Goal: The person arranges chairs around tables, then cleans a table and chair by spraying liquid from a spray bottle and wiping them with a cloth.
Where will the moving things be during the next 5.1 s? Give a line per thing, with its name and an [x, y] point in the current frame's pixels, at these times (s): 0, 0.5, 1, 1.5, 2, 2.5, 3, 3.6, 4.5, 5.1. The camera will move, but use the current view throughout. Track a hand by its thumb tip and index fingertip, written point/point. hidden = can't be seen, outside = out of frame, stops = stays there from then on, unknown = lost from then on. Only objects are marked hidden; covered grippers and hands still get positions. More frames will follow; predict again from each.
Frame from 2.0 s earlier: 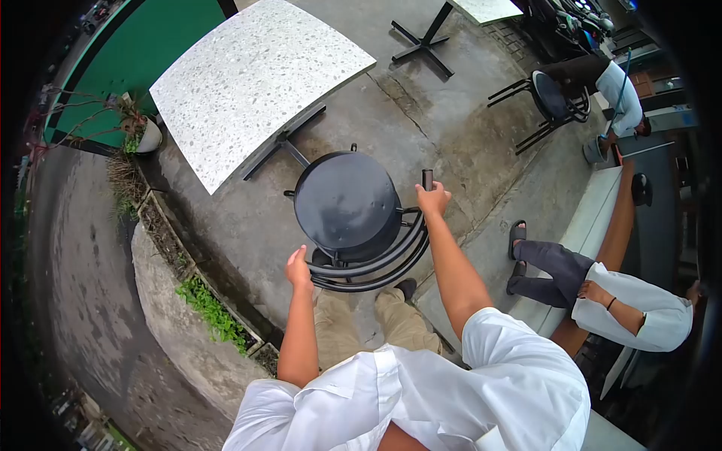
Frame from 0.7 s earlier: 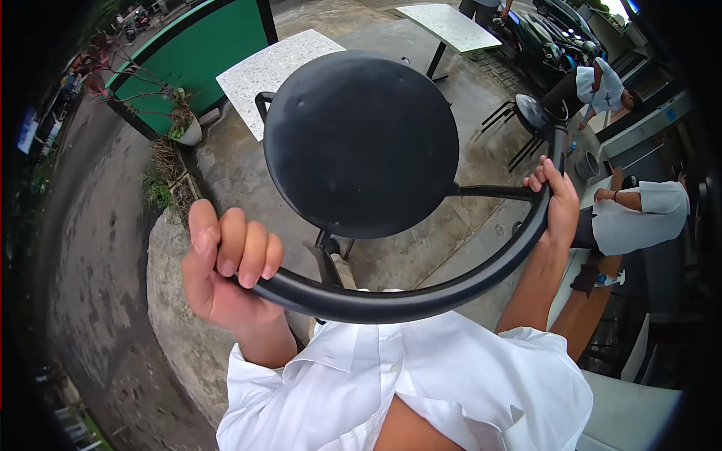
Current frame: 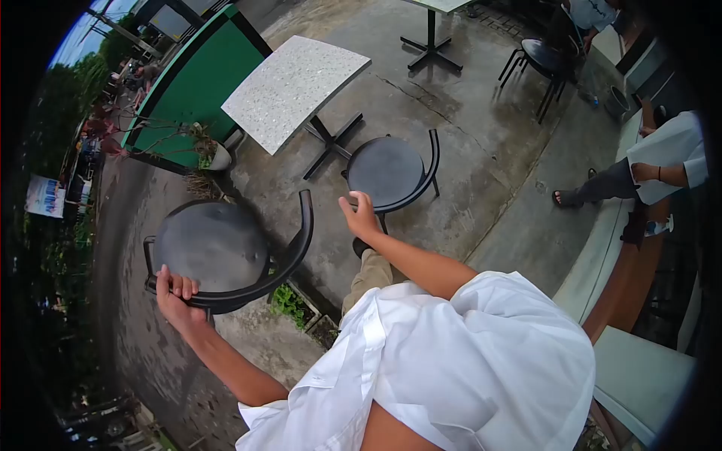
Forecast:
black round-seat chair: [211, 249] [211, 260] [220, 206] [233, 176] [257, 171] [262, 173] [263, 168] [263, 173] [263, 173] hidden
black round-seat chair: [386, 171] [368, 156] [358, 148] [365, 150] stops
left hand: [160, 267]/[168, 283] [172, 271]/[171, 276] [178, 209]/[176, 214] [188, 166]/[186, 166] [213, 153]/[212, 154] [217, 162]/[213, 153] [219, 178]/[209, 170] [226, 192]/[220, 194] [422, 160]/[419, 159] [485, 55]/[483, 57]
right hand: [340, 201]/[352, 192] [386, 178]/[402, 173] [382, 160]/[401, 162] [275, 162]/[274, 180] [249, 185]/[252, 188] [248, 190]/[253, 195] [249, 186]/[255, 190] [314, 226]/[327, 228] [505, 177]/[503, 183] [576, 82]/[574, 91]

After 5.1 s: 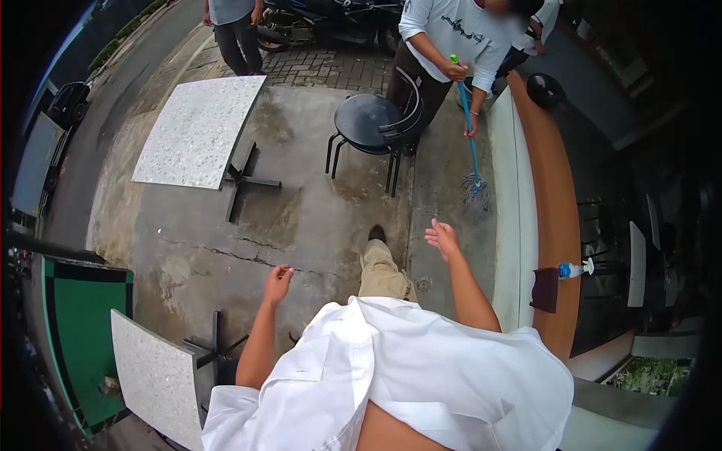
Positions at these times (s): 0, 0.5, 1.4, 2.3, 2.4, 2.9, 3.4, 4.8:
black round-seat chair: [368, 120] [368, 114] [312, 67] [264, 125] [259, 124] [258, 123] [274, 129] [266, 171]
left hand: [291, 270]/[290, 266] [394, 118]/[381, 112] [357, 66]/[350, 65] [271, 143]/[259, 142] [264, 141]/[253, 138] [264, 145]/[253, 140] [298, 146]/[285, 145] [278, 202]/[271, 199]
right hand: [433, 219]/[431, 224] [407, 87]/[413, 90] [371, 13]/[373, 13] [295, 64]/[301, 62] [300, 58]/[305, 57] [294, 61]/[300, 61] [310, 67]/[314, 68] [297, 135]/[299, 133]

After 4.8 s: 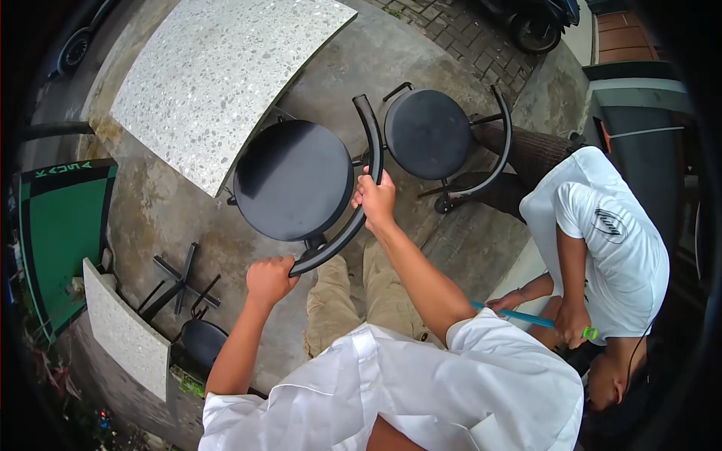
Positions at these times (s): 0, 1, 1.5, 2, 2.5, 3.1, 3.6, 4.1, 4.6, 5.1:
black round-seat chair: [293, 180] [279, 155] [307, 126] [317, 112] [327, 88] stops
black round-seat chair: [428, 134] [428, 134] [428, 134] [428, 134] [434, 130] [450, 2] outside outside outside outside
left hand: [295, 275]/[287, 268] [287, 235]/[275, 228] [316, 190]/[309, 183] [318, 176]/[311, 170] [317, 259]/[314, 243] [385, 119]/[376, 119] [394, 102]/[385, 112] [413, 2]/[410, 8] outside [405, 6]/[412, 14]
right hand: [361, 176]/[365, 171] [334, 123]/[337, 119] [365, 110]/[368, 107] [387, 103]/[403, 99] [482, 164]/[485, 172] [496, 11]/[498, 14] outside outside outside outside

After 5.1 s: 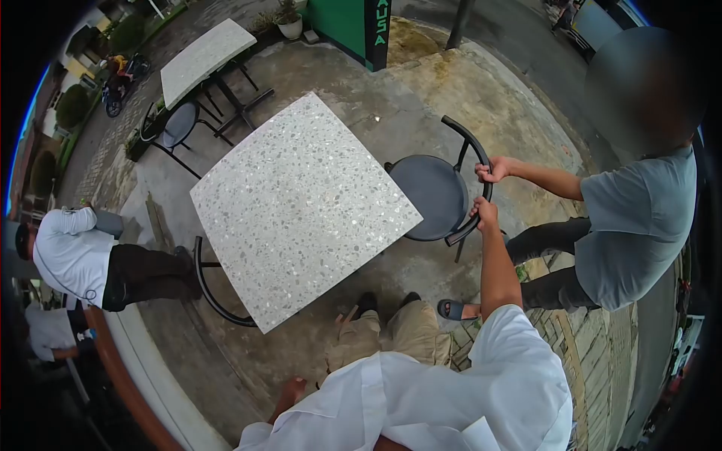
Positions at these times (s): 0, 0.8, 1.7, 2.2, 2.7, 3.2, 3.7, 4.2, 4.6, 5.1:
black round-seat chair: [426, 197] [391, 161] [366, 177] stops
left hand: [306, 380]/[303, 382] [398, 351]/[396, 352] [399, 300]/[396, 302] [431, 269]/[426, 272] [455, 129]/[450, 133] [412, 121]/[409, 125] [376, 89]/[375, 97] [399, 68]/[400, 74] [404, 68]/[406, 74] [409, 96]/[409, 105]
right hand: [475, 198]/[477, 201] [437, 138]/[440, 137] [447, 175]/[453, 170] [523, 199]/[524, 199] [449, 53]/[445, 56] outside outside outside outside [369, 3]/[364, 6]

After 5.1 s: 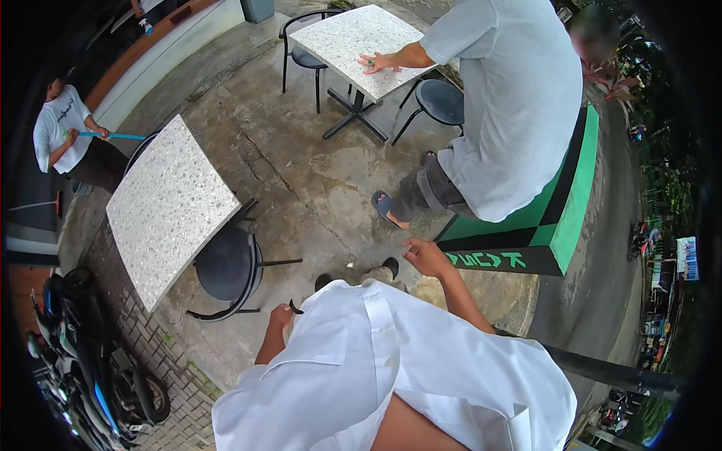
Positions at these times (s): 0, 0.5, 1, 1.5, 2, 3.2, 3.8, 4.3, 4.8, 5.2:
left hand: [293, 309]/[289, 308] [281, 314]/[279, 311] [270, 363]/[269, 362] [253, 370]/[252, 368] [211, 381]/[212, 386] [120, 334]/[122, 332] [97, 273]/[99, 275] [76, 173]/[78, 174] [84, 135]/[83, 141] [102, 90]/[100, 94]
right hand: [405, 254]/[404, 246] [378, 305]/[380, 295] [382, 335]/[384, 326] [355, 397]/[360, 399] [340, 371]/[340, 374] [142, 245]/[156, 240] [89, 156]/[97, 145] [121, 155]/[126, 158] [131, 82]/[133, 85] [134, 41]/[135, 45]

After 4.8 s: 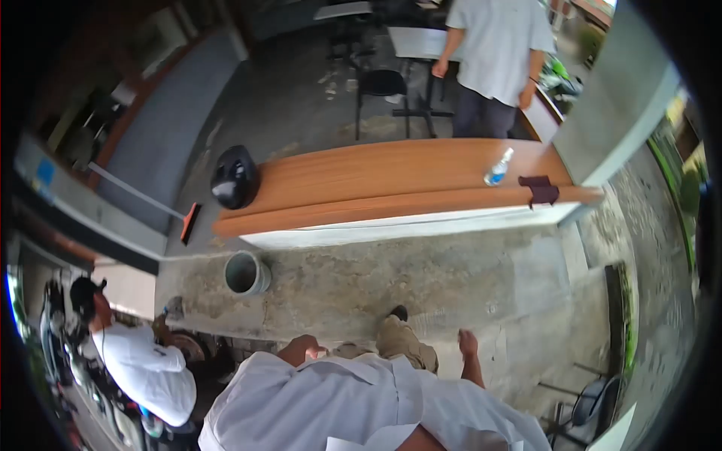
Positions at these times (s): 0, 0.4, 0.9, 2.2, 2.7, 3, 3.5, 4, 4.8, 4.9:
clear spray bottle with blue label: [499, 169] [499, 169] [499, 169] [565, 168] [546, 291] [524, 384] outside outside outside outside
dark maroon cloth: [540, 189] [540, 189] [540, 189] [518, 308] [583, 320] [572, 314] [557, 319] [549, 404] outside outside
left hand: [323, 353]/[315, 356] [394, 278]/[385, 282] [500, 216]/[498, 218] [528, 308]/[524, 316] [590, 329]/[591, 331] [578, 324]/[579, 323] [563, 325]/[564, 318] [552, 409]/[553, 403] outside outside
right hand: [459, 329]/[457, 334] [513, 252]/[509, 260] [528, 185]/[533, 177] [577, 154]/[567, 156] [566, 309]/[558, 309] [541, 418]/[533, 424] outside outside outside outside

